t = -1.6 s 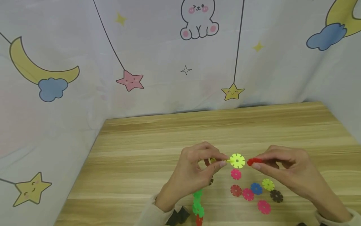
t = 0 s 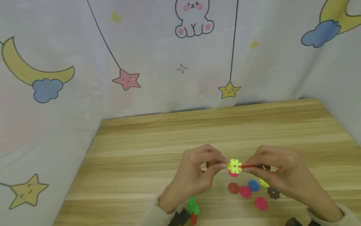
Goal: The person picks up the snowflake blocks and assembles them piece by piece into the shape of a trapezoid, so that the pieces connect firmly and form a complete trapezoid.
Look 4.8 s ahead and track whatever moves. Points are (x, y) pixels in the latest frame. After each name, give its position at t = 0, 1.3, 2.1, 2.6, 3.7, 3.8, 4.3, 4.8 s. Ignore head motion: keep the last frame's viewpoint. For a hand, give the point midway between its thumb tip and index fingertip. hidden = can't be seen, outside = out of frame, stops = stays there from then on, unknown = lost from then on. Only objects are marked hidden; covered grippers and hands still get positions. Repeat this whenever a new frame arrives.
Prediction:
multicolored snowflake block chain: (193, 203) (203, 201) (195, 191) (189, 185) stops
red snowflake block: (246, 166) (238, 170) (227, 161) (218, 154) (218, 153) (218, 154) (219, 154) (221, 156)
pink snowflake block: (233, 174) (233, 174) (233, 174) (233, 174) (235, 160) (236, 160) (236, 159) (237, 156)
left hand: (223, 164) (232, 170) (220, 161) (211, 154) (212, 154) (212, 155) (212, 155) (215, 157)
right hand: (242, 169) (237, 170) (235, 155) (228, 166) (230, 159) (231, 157) (233, 157) (234, 153)

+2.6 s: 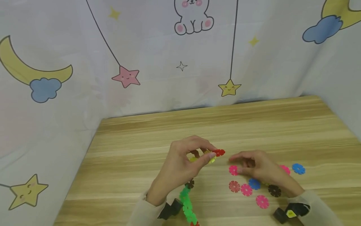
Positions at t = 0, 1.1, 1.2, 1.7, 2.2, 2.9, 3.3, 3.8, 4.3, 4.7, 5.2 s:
multicolored snowflake block chain: (190, 185) (191, 185) (190, 185) (191, 184) (192, 185) (185, 194) (183, 198) (189, 194) (204, 186) (208, 195) (210, 195)
red snowflake block: (219, 153) (219, 152) (219, 153) (220, 153) (222, 155) (223, 157) (224, 160) (223, 155) (223, 166) (223, 170) (221, 170)
pink snowflake block: (234, 170) (236, 159) (237, 158) (237, 158) (238, 155) (233, 158) (234, 160) (233, 154) (230, 160) (227, 163) (225, 159)
left hand: (212, 153) (212, 153) (213, 153) (213, 154) (216, 156) (217, 159) (220, 161) (219, 158) (220, 152) (223, 157) (222, 155)
right hand: (229, 164) (231, 157) (232, 156) (234, 155) (234, 152) (230, 154) (231, 156) (231, 148) (230, 150) (228, 152) (243, 145)

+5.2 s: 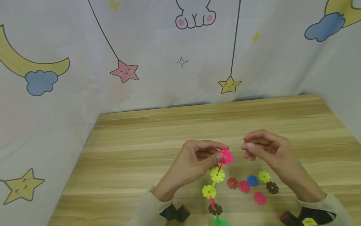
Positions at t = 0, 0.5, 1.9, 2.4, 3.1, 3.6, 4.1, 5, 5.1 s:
multicolored snowflake block chain: (209, 192) (208, 191) (213, 192) (214, 193) (220, 193) (228, 193) (232, 194) (230, 197) (235, 199)
red snowflake block: (220, 167) (219, 165) (218, 164) (220, 164) (222, 162) (224, 162) (227, 163) (224, 164) (225, 166)
pink snowflake block: hidden (282, 168) (264, 166) (244, 156) (239, 152) (234, 156) (233, 156) (230, 158) (228, 160)
right hand: (243, 143) (275, 151) (257, 163) (240, 156) (238, 155) (235, 161) (232, 161) (228, 163) (228, 164)

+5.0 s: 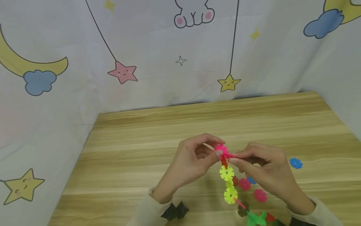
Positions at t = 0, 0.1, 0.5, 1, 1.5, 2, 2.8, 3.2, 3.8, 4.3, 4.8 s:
multicolored snowflake block chain: (231, 195) (236, 197) (253, 197) (243, 197) (241, 197) (242, 199) (242, 196) (228, 186) (231, 193) (229, 193) (217, 190)
red snowflake block: (224, 162) (225, 164) (228, 172) (222, 169) (221, 169) (222, 170) (221, 168) (206, 160) (211, 167) (212, 167) (207, 169)
pink snowflake block: (221, 151) (219, 154) (219, 166) (217, 163) (216, 161) (217, 162) (214, 160) (199, 153) (203, 158) (205, 163) (199, 156)
pink snowflake block: (230, 156) (228, 157) (228, 163) (226, 162) (225, 161) (226, 162) (224, 159) (209, 151) (214, 157) (217, 160) (211, 159)
blue snowflake block: (296, 163) (296, 163) (296, 163) (296, 163) (296, 163) (294, 162) (266, 157) (228, 155) (223, 168) (221, 169) (213, 166)
left hand: (219, 150) (221, 152) (222, 164) (218, 161) (216, 160) (216, 160) (215, 157) (200, 150) (204, 156) stops
right hand: (228, 161) (228, 161) (227, 163) (250, 144) (287, 149) (286, 159) (262, 154) (231, 149) (223, 154) (222, 156) (219, 159)

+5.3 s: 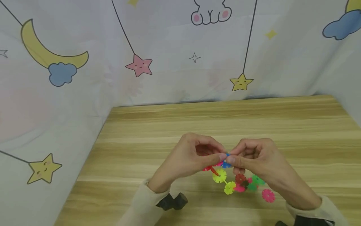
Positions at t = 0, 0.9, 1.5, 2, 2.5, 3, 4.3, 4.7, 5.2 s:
multicolored snowflake block chain: (230, 188) (206, 160) (211, 164) (215, 168) (218, 173) (223, 179) (228, 176) (228, 172) (222, 180)
red snowflake block: (214, 171) (187, 146) (192, 149) (196, 152) (197, 155) (203, 159) (207, 158) (207, 156) hidden
pink snowflake block: (208, 168) (181, 144) (186, 147) (189, 149) (190, 151) (195, 154) (199, 155) (199, 153) (197, 143)
pink snowflake block: (219, 164) (189, 140) (195, 143) (198, 145) (199, 146) (204, 150) (208, 149) (207, 147) (200, 146)
blue snowflake block: (227, 161) (196, 137) (203, 141) (207, 142) (208, 144) (213, 148) (217, 147) (216, 144) (209, 142)
yellow snowflake block: (274, 174) (274, 174) (274, 169) (257, 155) (240, 135) (227, 142) (226, 144) (226, 140) (222, 141)
left hand: (221, 155) (193, 133) (199, 137) (203, 137) (205, 138) (209, 141) (212, 140) (212, 137) (216, 143)
right hand: (225, 159) (266, 164) (264, 165) (253, 154) (236, 135) (225, 142) (222, 144) (225, 141) (223, 144)

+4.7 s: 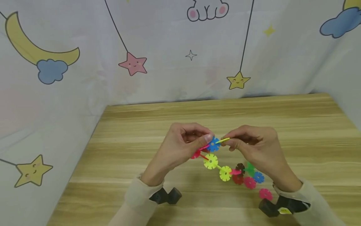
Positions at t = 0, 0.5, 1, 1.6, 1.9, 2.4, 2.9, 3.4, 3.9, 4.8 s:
multicolored snowflake block chain: (226, 173) (219, 181) (202, 181) (202, 186) (202, 185) (206, 183) (211, 181) (215, 179) (215, 180) (209, 186)
pink snowflake block: (195, 154) (194, 144) (185, 142) (187, 144) (188, 144) (190, 144) (193, 145) (194, 147) (197, 150) hidden
pink snowflake block: (204, 148) (196, 146) hidden hidden hidden hidden hidden hidden hidden hidden
blue snowflake block: (213, 144) (206, 142) (199, 141) (203, 146) (203, 146) (204, 145) (207, 147) (207, 147) (207, 149) (205, 155)
yellow snowflake block: (223, 141) (219, 142) (212, 146) (215, 152) (215, 152) (217, 150) (220, 149) (223, 150) (223, 152) (212, 156)
red snowflake block: (238, 180) (238, 180) (238, 180) (238, 180) (242, 171) (236, 146) (231, 149) (231, 151) (229, 153) (221, 154)
left hand: (208, 137) (213, 143) (205, 147) (207, 152) (208, 152) (210, 150) (213, 150) (216, 152) (216, 155) (219, 157)
right hand: (222, 141) (220, 144) (242, 148) (231, 174) (234, 167) (232, 146) (226, 149) (226, 149) (225, 150) (221, 144)

